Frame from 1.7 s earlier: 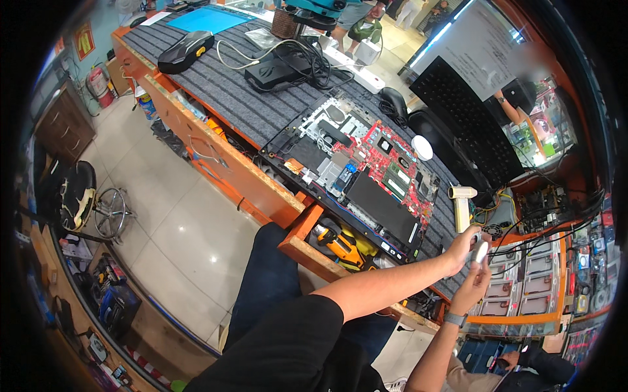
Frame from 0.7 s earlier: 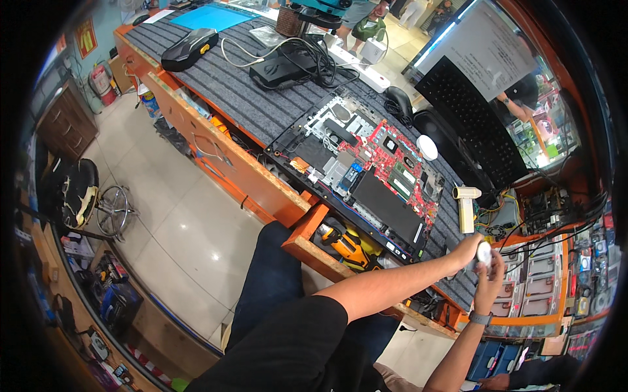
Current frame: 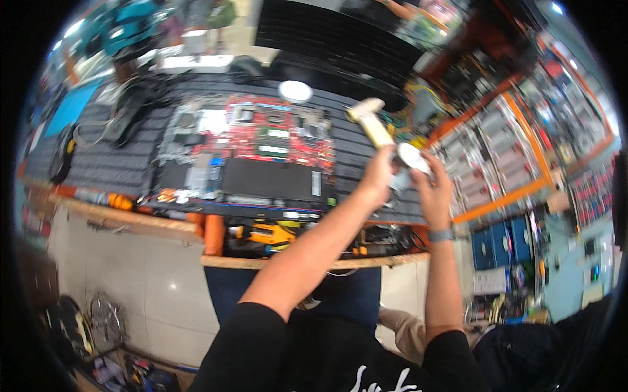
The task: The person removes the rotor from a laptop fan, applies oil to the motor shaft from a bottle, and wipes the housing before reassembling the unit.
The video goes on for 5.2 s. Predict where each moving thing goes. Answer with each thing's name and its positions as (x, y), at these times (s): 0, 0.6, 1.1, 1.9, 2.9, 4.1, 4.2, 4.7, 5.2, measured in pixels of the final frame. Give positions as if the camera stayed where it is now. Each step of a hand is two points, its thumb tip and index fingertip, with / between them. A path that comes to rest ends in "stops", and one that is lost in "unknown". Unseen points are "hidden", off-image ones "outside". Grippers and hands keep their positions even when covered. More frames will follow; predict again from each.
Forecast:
grey metal fan cover plate: (397, 160) (384, 168) (377, 155) (389, 157) (451, 233) (445, 225) (444, 226) (443, 228) (444, 222)
white cleaning brush: (417, 162) (403, 181) (412, 180) (421, 178) stops
cream handheld air blower: (371, 120) (371, 120) (371, 120) (455, 171) (476, 262) (471, 265) (467, 267) (476, 252) (477, 260)
left hand: (391, 143)/(404, 148) (381, 144)/(401, 155) (357, 126)/(390, 137) (370, 128)/(403, 139) (462, 220)/(466, 231) (447, 205)/(459, 219) (448, 206)/(459, 220) (450, 210)/(459, 221) (448, 202)/(460, 216)
right hand: (415, 172)/(422, 155) (401, 193)/(409, 175) (401, 150)/(405, 137) (463, 172)/(452, 166) (483, 273)/(477, 261) (473, 274)/(461, 261) (471, 274)/(459, 261) (475, 262)/(463, 249) (478, 270)/(468, 259)

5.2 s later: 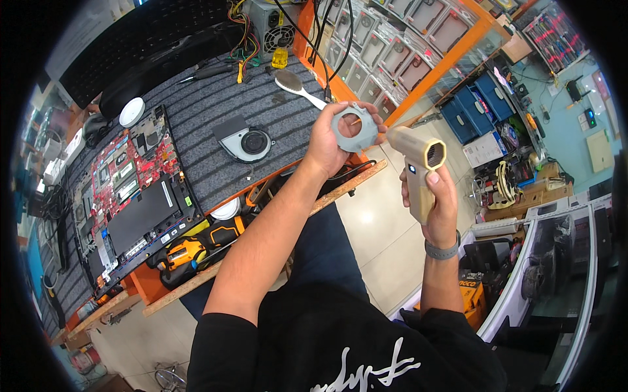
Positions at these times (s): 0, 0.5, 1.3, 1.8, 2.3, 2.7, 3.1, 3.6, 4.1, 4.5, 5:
grey metal fan cover plate: (354, 128) (356, 135) (359, 147) (377, 139) (380, 121) (381, 122) (354, 129) (363, 127) (370, 136) (370, 135) (253, 162)
cream handheld air blower: (417, 167) (390, 166) (419, 166) (419, 169) (407, 162) (405, 166) (418, 172) (415, 177) (420, 175) (405, 174) (286, 74)
left hand: (343, 103)/(375, 109) (350, 107)/(379, 115) (369, 117)/(375, 133) (372, 122)/(371, 128) (369, 120)/(369, 111) (369, 121)/(371, 114) (353, 104)/(372, 125) (353, 101)/(385, 109) (365, 108)/(391, 122) (367, 109)/(393, 127) (231, 136)/(284, 136)
right hand: (429, 177)/(412, 163) (415, 169)/(393, 152) (436, 173)/(413, 153) (438, 172)/(418, 159) (423, 166)/(403, 157) (424, 167)/(408, 158) (440, 177)/(410, 159) (441, 176)/(415, 156) (444, 173)/(419, 159) (420, 182)/(403, 162) (288, 94)/(290, 81)

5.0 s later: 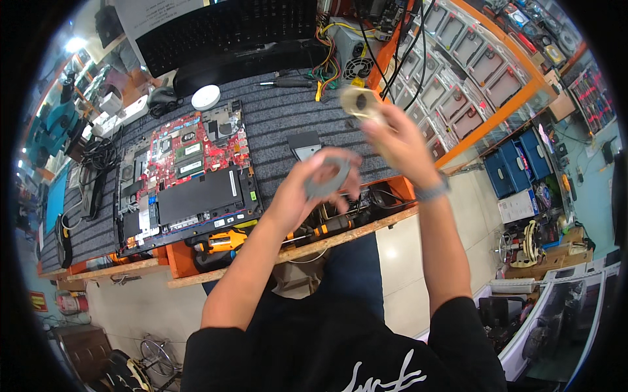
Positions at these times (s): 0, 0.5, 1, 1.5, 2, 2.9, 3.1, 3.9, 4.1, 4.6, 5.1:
grey metal fan cover plate: (327, 177) (281, 225) (285, 226) (292, 230) (295, 231) (284, 219) (282, 223) (328, 198) (333, 212) (346, 164) (328, 172)
cream handheld air blower: (365, 106) (289, 100) stops
left hand: (315, 150)/(356, 160) (273, 233)/(304, 216) (269, 230)/(299, 214) (263, 229)/(293, 211) (265, 226)/(293, 208) (276, 230)/(296, 205) (302, 235)/(286, 193) (311, 202)/(314, 202) (318, 207)/(320, 206) (301, 255)/(305, 245) (282, 233)/(283, 217)
right hand: (365, 125)/(365, 112) (329, 89)/(331, 87) (349, 120)/(344, 115) (381, 119)/(377, 115) (380, 127)/(373, 121) (377, 87)/(372, 81) (363, 123)/(358, 122) (355, 210)/(356, 168) (340, 236)/(329, 188) (330, 173)/(342, 131) (307, 172)/(306, 127)

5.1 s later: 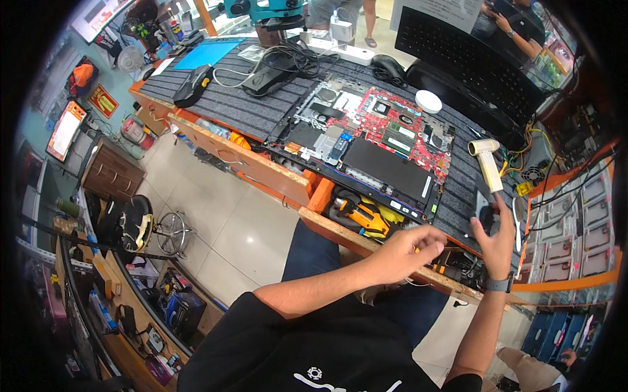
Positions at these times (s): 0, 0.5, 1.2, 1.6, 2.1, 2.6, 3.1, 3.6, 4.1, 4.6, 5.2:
grey metal fan cover plate: (497, 236) (499, 233) (501, 236) (508, 226) (382, 170) (225, 125) (241, 121) (265, 116) stops
laptop cooling fan: (484, 211) (396, 213) (236, 118) (241, 116) (237, 112) stops
left hand: (440, 250)/(442, 239) (395, 217)/(400, 206) (237, 115)/(236, 114) (234, 114)/(228, 107) (209, 170)/(207, 160) (223, 168)/(215, 156) (248, 136)/(234, 108) (267, 130)/(264, 93) (238, 126)/(224, 102) (214, 175)/(208, 158) (248, 279)/(243, 274)
right hand: (472, 222)/(494, 193) (401, 251)/(421, 204) (497, 245)/(506, 232) (517, 226)/(520, 225) (253, 113)/(256, 108) (256, 126)/(244, 118) (354, 165)/(347, 137) (417, 198)/(416, 168) (257, 272)/(223, 282) (312, 292)/(286, 284) (331, 268)/(309, 263)

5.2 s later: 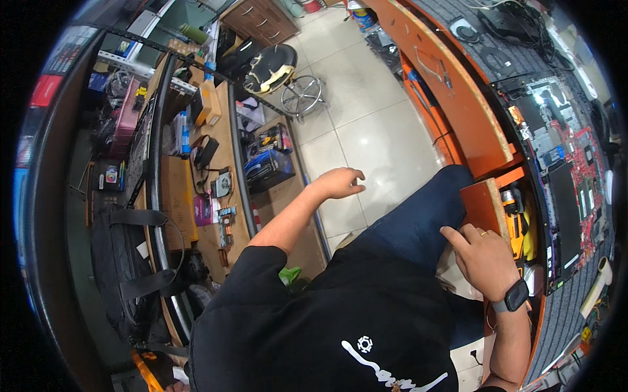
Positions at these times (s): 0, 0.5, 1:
left hand: (362, 186)/(360, 177) (223, 160)/(209, 165) (229, 181)/(208, 179)

